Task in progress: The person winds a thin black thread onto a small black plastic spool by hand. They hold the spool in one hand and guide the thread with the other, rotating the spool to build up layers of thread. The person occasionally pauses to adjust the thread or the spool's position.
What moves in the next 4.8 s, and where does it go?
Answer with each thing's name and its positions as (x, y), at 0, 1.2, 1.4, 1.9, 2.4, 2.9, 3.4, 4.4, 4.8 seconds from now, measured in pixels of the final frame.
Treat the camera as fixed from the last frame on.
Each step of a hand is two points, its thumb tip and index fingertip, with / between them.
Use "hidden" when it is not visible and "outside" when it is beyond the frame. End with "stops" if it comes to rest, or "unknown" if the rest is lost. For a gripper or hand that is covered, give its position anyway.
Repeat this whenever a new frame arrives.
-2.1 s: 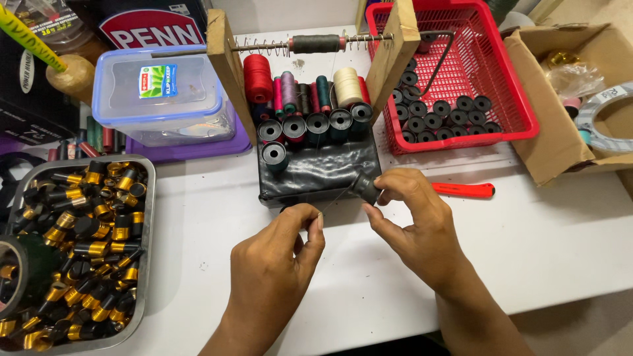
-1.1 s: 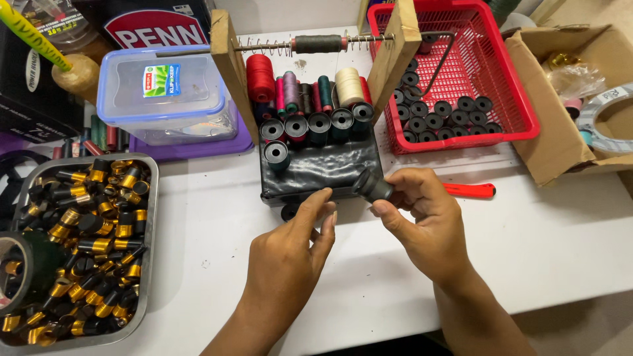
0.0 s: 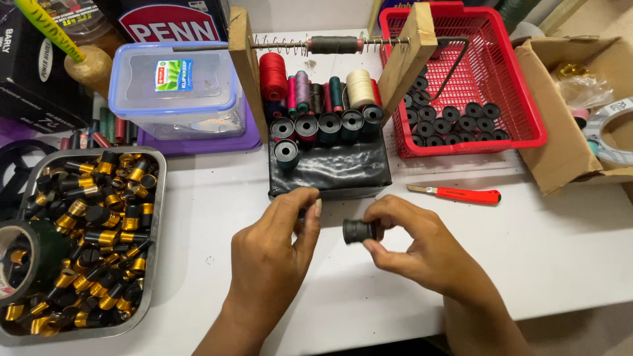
small black plastic spool with dark thread: (360, 231) (387, 187) (388, 187) (391, 188) (393, 187) (377, 197) (356, 211) (357, 216) (378, 212)
left hand: (313, 208)/(315, 199) (336, 221)/(340, 221) (337, 221)/(341, 220) (337, 216)/(333, 187) (360, 234)/(363, 219) (367, 231)/(367, 200) (356, 220)/(357, 205) (357, 225)/(357, 210) (375, 245)/(370, 209)
right hand: (367, 245)/(368, 228) (385, 207)/(399, 179) (385, 205)/(394, 176) (390, 205)/(392, 180) (391, 202)/(399, 175) (367, 213)/(399, 201) (349, 227)/(370, 228) (349, 228)/(375, 226) (369, 222)/(386, 205)

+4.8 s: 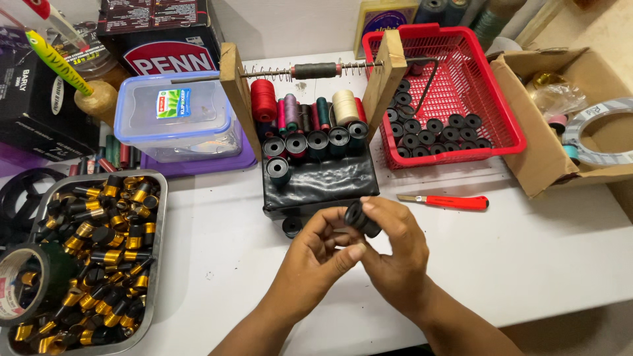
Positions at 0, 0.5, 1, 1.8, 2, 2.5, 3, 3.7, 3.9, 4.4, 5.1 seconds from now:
small black plastic spool with dark thread: (363, 219) (386, 196) (380, 193) (378, 187) (378, 187) (382, 184) (380, 192) (361, 206) (371, 194) (383, 184) (381, 196)
left hand: (361, 249)/(357, 216) (346, 220)/(346, 194) (366, 201)/(368, 185) (357, 204)/(355, 203) (355, 204)/(354, 203) (356, 203)/(356, 202) (353, 208)/(358, 188) (325, 202)/(323, 207) (332, 211)/(331, 215) (339, 214)/(337, 219) (352, 216)/(353, 216)
right hand: (356, 228)/(369, 211) (378, 209)/(394, 187) (389, 195)/(387, 179) (372, 199)/(387, 178) (370, 198)/(386, 177) (389, 187)/(388, 174) (398, 190)/(386, 182) (360, 223)/(365, 202) (368, 208)/(376, 189) (378, 199)/(394, 180) (396, 199)/(393, 189)

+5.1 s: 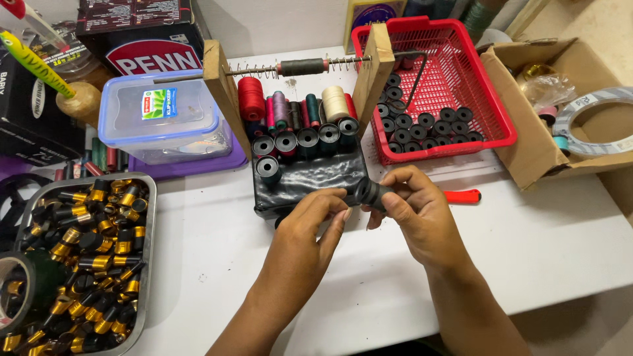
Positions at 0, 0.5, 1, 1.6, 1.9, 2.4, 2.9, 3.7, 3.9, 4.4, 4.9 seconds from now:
small black plastic spool with dark thread: (373, 194) (372, 204) (366, 208) (363, 203) (367, 200) (367, 197) (368, 197) (368, 196) (366, 196) stops
left hand: (343, 215)/(345, 215) (359, 226)/(355, 198) (359, 221)/(359, 196) (353, 212)/(357, 197) (359, 222)/(353, 190) (359, 223)/(359, 202) (361, 225)/(360, 200) (353, 221)/(357, 197) stops
right hand: (388, 196)/(384, 187) (393, 190)/(377, 198) (392, 186)/(368, 200) (357, 221)/(370, 191) (363, 216)/(374, 185) (365, 209)/(362, 186) (366, 208)/(362, 187) (367, 204)/(362, 186) (367, 202)/(360, 187) (360, 211)/(357, 189) (360, 210)/(357, 189)

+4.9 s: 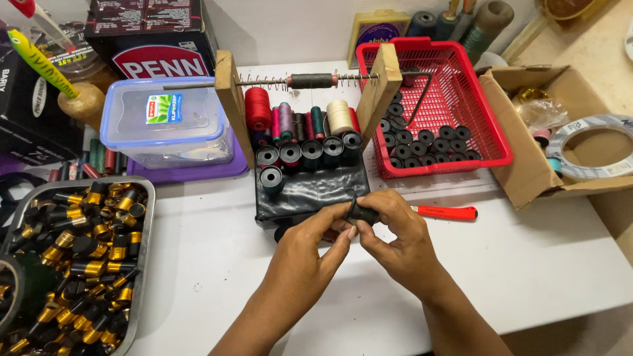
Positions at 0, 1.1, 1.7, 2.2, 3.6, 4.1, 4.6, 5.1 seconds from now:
small black plastic spool with dark thread: (364, 213) (357, 214) (359, 211) (362, 204) (360, 185) (357, 185) (356, 190) (355, 191)
left hand: (351, 234)/(359, 210) (346, 230)/(352, 211) (347, 231)/(352, 208) (349, 231)/(351, 201) (340, 220)/(342, 203) (345, 223)/(347, 192) stops
right hand: (361, 224)/(359, 203) (353, 227)/(357, 204) (357, 227)/(362, 199) (357, 220)/(364, 192) (364, 194)/(361, 176) (364, 199)/(363, 175) (360, 206)/(362, 179) (362, 204)/(356, 182)

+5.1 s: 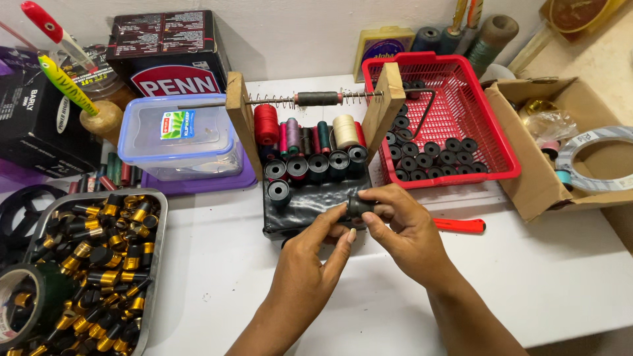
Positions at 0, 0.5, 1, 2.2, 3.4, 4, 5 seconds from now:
right hand: (367, 217)/(361, 196) (364, 221)/(362, 196) (365, 218)/(363, 198) (364, 222)/(361, 198) (370, 216)/(362, 205) (371, 218)/(364, 207) (360, 230)/(361, 203)

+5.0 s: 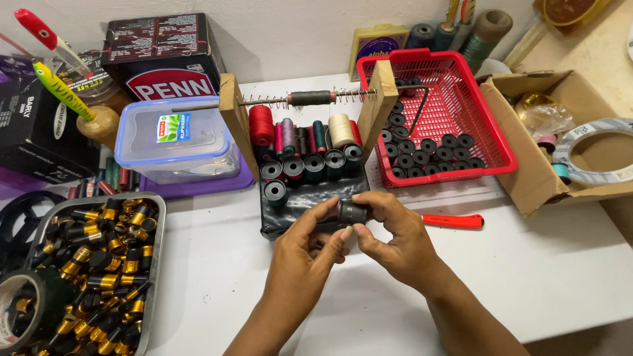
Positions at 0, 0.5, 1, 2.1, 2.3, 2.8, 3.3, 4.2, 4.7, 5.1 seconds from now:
left hand: (347, 234)/(339, 200) (346, 233)/(347, 214) (348, 234)/(343, 224) (348, 237)/(347, 212) (349, 236)/(345, 212) (346, 234)/(348, 211) (344, 231)/(347, 216) (341, 231)/(345, 217) (341, 232)/(347, 218) (337, 228)/(341, 213)
right hand: (356, 229)/(356, 201) (363, 216)/(361, 204) (368, 214)/(358, 208) (356, 226)/(354, 198) (358, 225)/(362, 199) (360, 218)/(366, 204) (361, 215)/(366, 207) (359, 217)/(364, 209) (358, 217)/(363, 210) (353, 234)/(359, 201)

